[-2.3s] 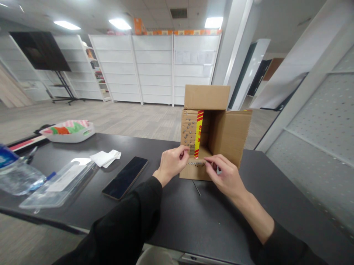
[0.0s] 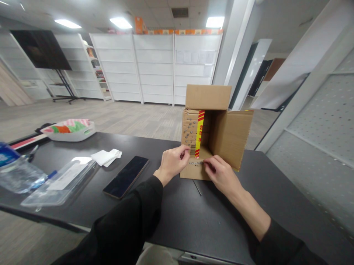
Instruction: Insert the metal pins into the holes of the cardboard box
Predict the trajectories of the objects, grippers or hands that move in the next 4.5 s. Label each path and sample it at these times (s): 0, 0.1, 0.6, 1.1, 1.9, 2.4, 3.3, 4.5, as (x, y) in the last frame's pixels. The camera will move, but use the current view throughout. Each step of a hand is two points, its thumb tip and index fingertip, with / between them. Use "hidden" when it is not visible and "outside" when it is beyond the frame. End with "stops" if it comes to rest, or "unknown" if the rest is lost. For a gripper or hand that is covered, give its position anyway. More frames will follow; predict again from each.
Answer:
thin metal pin: (198, 188) (198, 188) (198, 188) (198, 188) (197, 187) (199, 191) (201, 177) (206, 160)
right hand: (207, 165)/(203, 165) (206, 165)/(203, 165) (206, 164)/(202, 165) (205, 165)/(200, 165) (200, 187)/(200, 186) (205, 191)/(203, 190) (204, 180)/(202, 180) (211, 162)/(206, 157)

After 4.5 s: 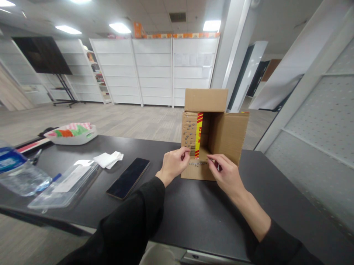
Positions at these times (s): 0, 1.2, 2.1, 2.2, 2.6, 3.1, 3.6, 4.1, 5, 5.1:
right hand: (210, 162)/(206, 158) (214, 159)/(208, 155) (210, 162)/(206, 159) (209, 162)/(206, 159) (208, 162)/(205, 159) (209, 162)/(207, 163) (209, 162)/(207, 161) (209, 163)/(207, 164) (207, 165)/(205, 167) (207, 165)/(204, 167)

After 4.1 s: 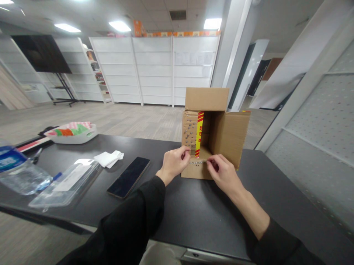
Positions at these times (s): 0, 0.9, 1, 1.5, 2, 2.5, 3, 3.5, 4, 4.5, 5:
left hand: (186, 153)/(190, 152) (186, 153)/(190, 152) (186, 153)/(190, 152) (189, 155)/(192, 152) (190, 160)/(192, 158) (189, 165)/(190, 160) stops

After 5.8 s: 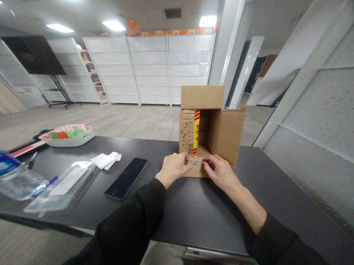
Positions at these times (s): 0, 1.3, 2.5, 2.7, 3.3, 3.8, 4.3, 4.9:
left hand: (188, 163)/(187, 162) (188, 163)/(186, 161) (188, 162)/(188, 162) (188, 162)/(188, 162) (187, 165)/(187, 165) (187, 189)/(188, 190) (187, 193)/(187, 195) (182, 196)/(187, 197)

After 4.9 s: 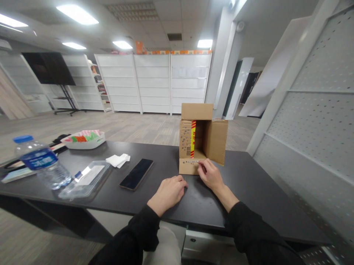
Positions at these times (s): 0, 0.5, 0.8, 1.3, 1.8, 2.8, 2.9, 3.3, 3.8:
thin metal pin: (198, 163) (199, 163) (199, 163) (201, 164) (196, 165) (186, 162) stops
left hand: (182, 188)/(186, 189) (184, 188)/(186, 188) (184, 187)/(186, 188) (186, 187)/(189, 185) (173, 160)/(176, 159) (173, 162)/(174, 160) stops
right hand: (200, 166)/(197, 165) (201, 166)/(198, 165) (201, 167)/(198, 165) (202, 167)/(200, 165) (199, 168)/(195, 167) (188, 163)/(188, 163) stops

